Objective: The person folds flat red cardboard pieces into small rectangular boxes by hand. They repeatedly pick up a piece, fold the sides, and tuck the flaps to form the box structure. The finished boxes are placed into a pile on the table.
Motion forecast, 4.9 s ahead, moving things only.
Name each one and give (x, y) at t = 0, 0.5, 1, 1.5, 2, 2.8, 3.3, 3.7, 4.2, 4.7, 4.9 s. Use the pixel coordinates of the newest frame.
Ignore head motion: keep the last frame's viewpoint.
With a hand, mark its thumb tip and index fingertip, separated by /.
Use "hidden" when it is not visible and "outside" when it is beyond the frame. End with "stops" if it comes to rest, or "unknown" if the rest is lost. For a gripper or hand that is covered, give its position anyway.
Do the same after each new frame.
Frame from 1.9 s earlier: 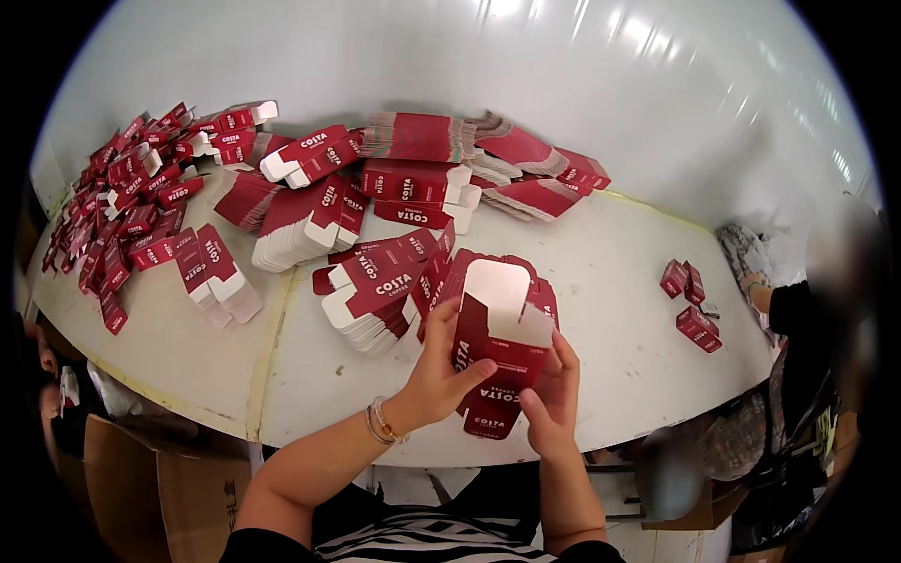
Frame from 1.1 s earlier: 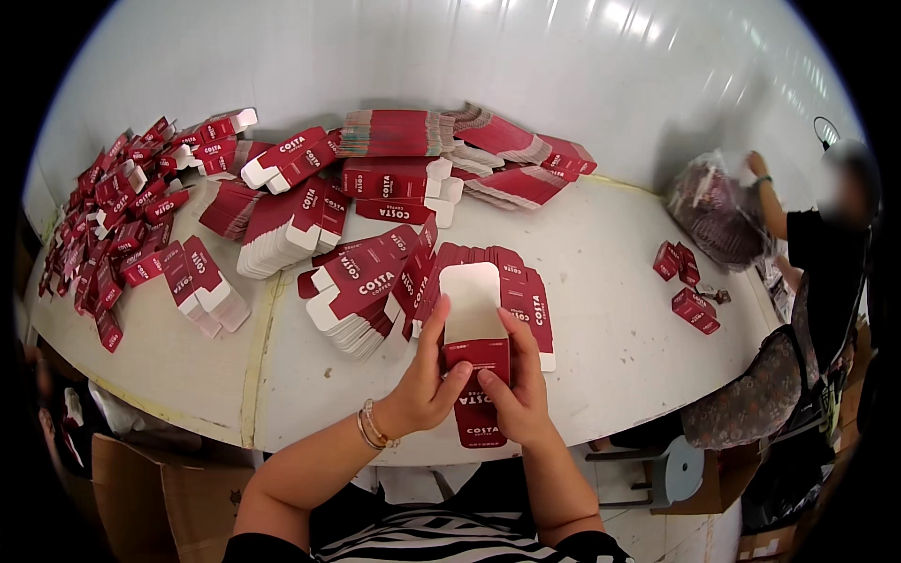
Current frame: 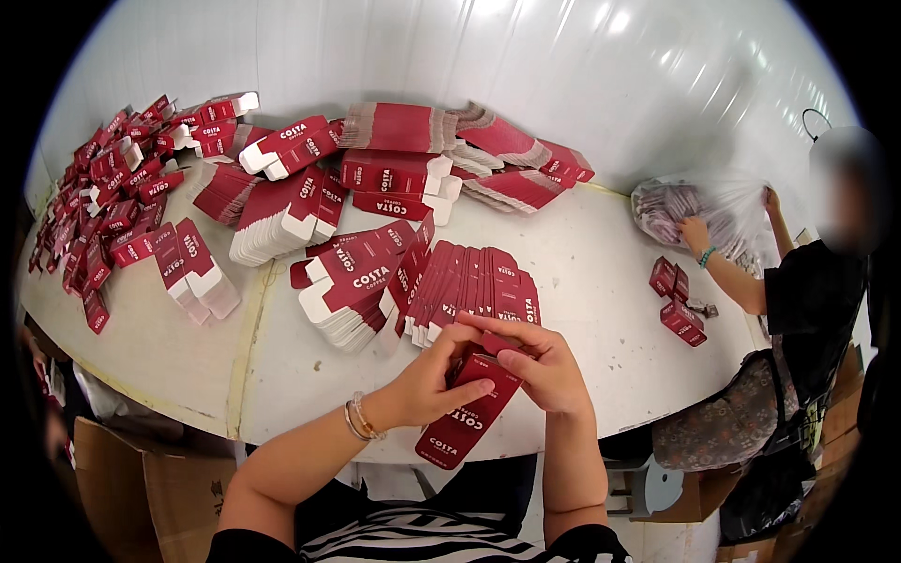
red Costa carton: (472, 398) (463, 399) (647, 316) (673, 315) stops
red Costa carton: (521, 300) (521, 300) (521, 300) (516, 309) (501, 347) (512, 342) (497, 365) (521, 343) (498, 363) (517, 395) (505, 395)
left hand: (488, 389)/(486, 346) (489, 385)/(476, 336) (433, 305)/(436, 294) (448, 322)/(457, 318) (459, 340)/(466, 317) (472, 374)/(452, 307) (470, 374)/(473, 341) (481, 394)/(481, 325) (478, 388)/(467, 317) (487, 414)/(503, 363) (486, 417)/(500, 368)
right hand: (504, 347)/(478, 315) (490, 385)/(476, 329) (619, 329)/(651, 310) (525, 345)/(530, 307) (487, 382)/(484, 351) (529, 376)/(547, 323) (489, 374)/(491, 342) (472, 362)/(508, 339) (531, 366)/(570, 330) (546, 360)/(499, 308) (539, 359)/(495, 314)

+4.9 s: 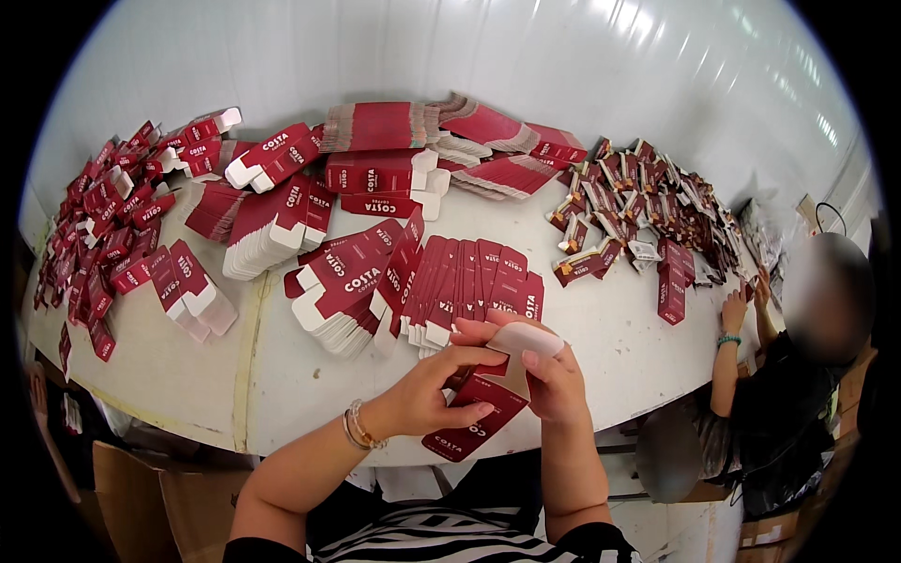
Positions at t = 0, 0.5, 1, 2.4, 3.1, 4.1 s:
red Costa carton: (486, 398) (482, 409) (474, 413) (661, 319) stops
red Costa carton: (518, 289) (518, 289) (518, 289) (511, 303) (499, 397) (472, 374)
left hand: (487, 414)/(498, 362) (488, 417)/(502, 368) (490, 414)/(485, 350) (439, 320)/(445, 306) (482, 448)/(509, 350) (487, 397)/(483, 361)
right hand: (534, 352)/(487, 307) (537, 380)/(492, 324) (516, 377)/(497, 332) (512, 372)/(519, 327) (527, 411)/(531, 398) (523, 360)/(510, 320)

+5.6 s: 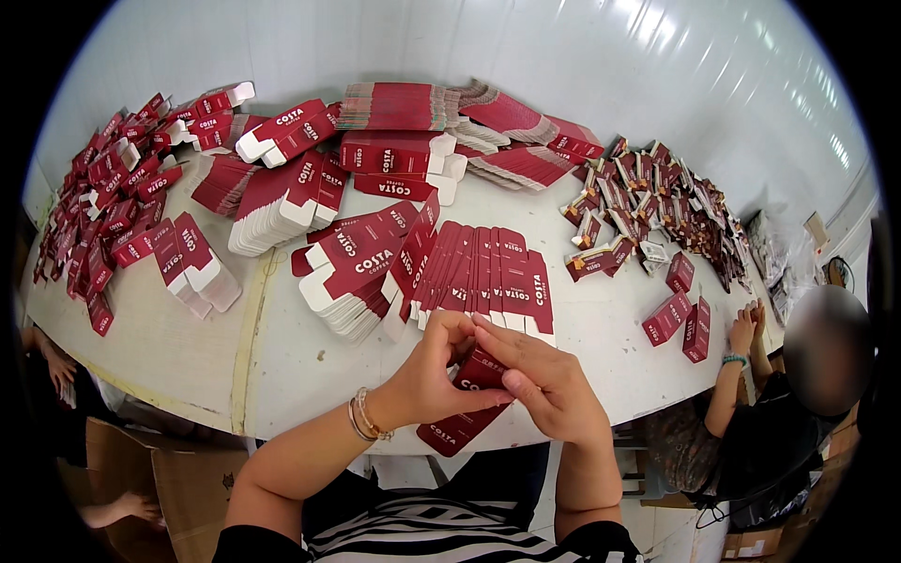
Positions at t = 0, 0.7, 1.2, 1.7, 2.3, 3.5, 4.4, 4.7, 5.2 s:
red Costa carton: (469, 396) (718, 304) (718, 304) (718, 304) hidden hidden hidden hidden hidden
red Costa carton: (527, 289) (527, 289) (541, 292) (550, 274) (447, 307) (514, 350) (492, 368) (493, 385) (477, 402)
left hand: (500, 404)/(477, 331) (458, 316)/(453, 280) (463, 324)/(464, 295) (472, 328)/(471, 294) (479, 371)/(470, 270) (496, 378)/(489, 309) (478, 369)/(485, 353) (489, 376)/(508, 357) (489, 380)/(498, 370)
right hand: (488, 390)/(483, 333) (593, 316)/(629, 283) (543, 328)/(562, 290) (559, 322)/(568, 311) (467, 412)/(477, 354) (522, 367)/(565, 302) (503, 371)/(511, 352) (586, 306)/(522, 289) (519, 363)/(482, 319)

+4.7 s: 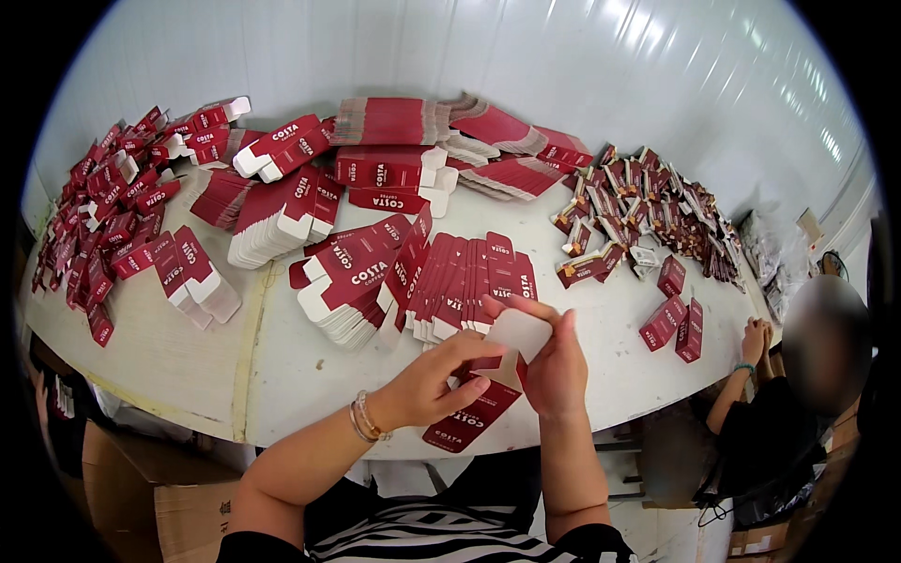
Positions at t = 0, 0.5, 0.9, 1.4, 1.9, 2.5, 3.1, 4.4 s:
red Costa carton: (486, 387) (471, 405) (464, 406) (484, 380) (643, 293) stops
red Costa carton: (512, 276) (512, 276) (512, 276) (512, 276) (512, 276) (517, 307) (462, 330) (499, 364)
left hand: (483, 381)/(501, 362) (483, 385)/(492, 375) (487, 387)/(473, 343) (447, 329)/(449, 295) (445, 322)/(450, 297) (453, 327)/(462, 312) (458, 335)/(486, 313) (493, 404)/(493, 339)
right hand: (574, 311)/(513, 296) (511, 367)/(474, 327) (491, 383)/(464, 333) (501, 382)/(521, 316) (500, 354)/(519, 319) (505, 369)/(518, 335) (491, 408)/(490, 389) (500, 380)/(510, 345)

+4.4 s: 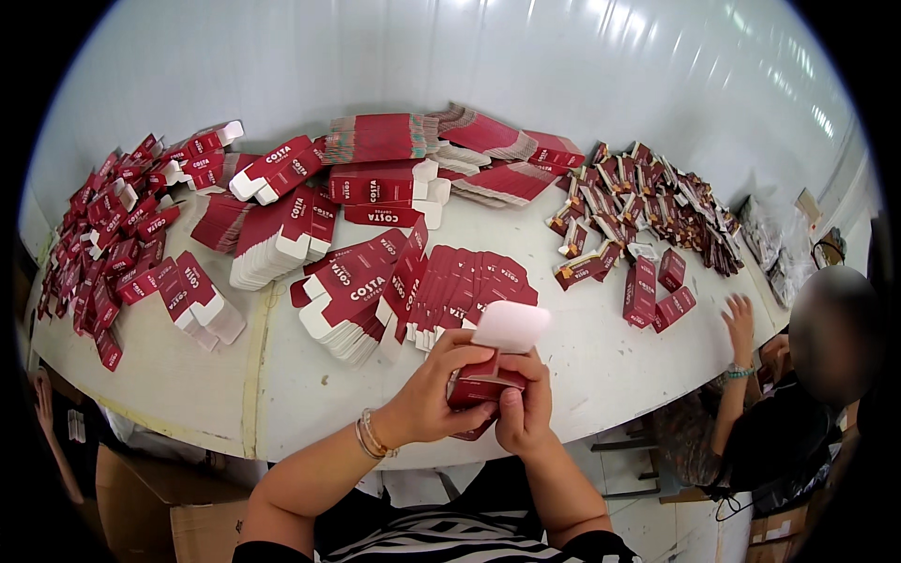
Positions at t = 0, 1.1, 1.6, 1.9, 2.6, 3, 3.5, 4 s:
red Costa carton: (489, 370) (488, 405) (480, 410) (476, 411) (504, 406) (664, 349) stops
red Costa carton: (507, 286) (507, 286) (507, 286) (507, 286) (507, 286) (507, 286) (511, 317) (467, 376)
left hand: (493, 410)/(489, 346) (495, 430)/(512, 394) (492, 418)/(481, 372) (496, 413)/(475, 357) (474, 366)/(469, 336) (437, 327)/(433, 300) (483, 370)/(456, 299) (478, 386)/(470, 336)
right hand: (499, 386)/(506, 351) (533, 351)/(481, 334) (510, 390)/(478, 349) (512, 392)/(477, 355) (530, 400)/(541, 338) (534, 344)/(555, 297) (531, 348)/(532, 332) (509, 395)/(506, 367)

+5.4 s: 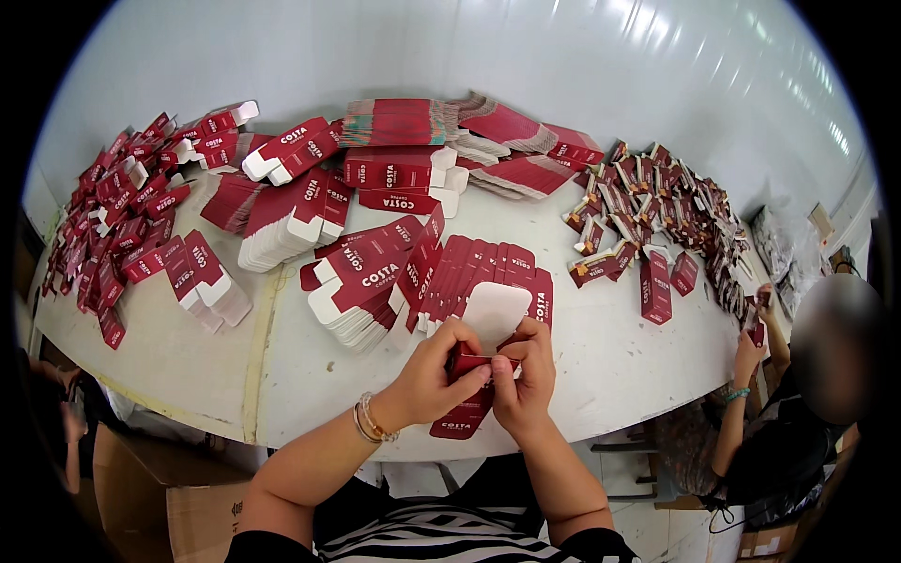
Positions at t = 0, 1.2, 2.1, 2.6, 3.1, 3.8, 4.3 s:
red Costa carton: (479, 366) (462, 422) (446, 425) (458, 421) (459, 423) (458, 421) (488, 418)
left hand: (486, 369)/(475, 351) (504, 371)/(514, 364) (500, 396)/(503, 391) (496, 392)/(503, 385) (502, 394)/(498, 341) (495, 376)/(496, 339) (479, 335)/(490, 325)
right hand: (488, 357)/(502, 349) (499, 328)/(459, 308) (526, 339)/(493, 330) (522, 366)/(476, 328) (510, 378)/(478, 330) (484, 418)/(485, 339) (529, 401)/(554, 322)

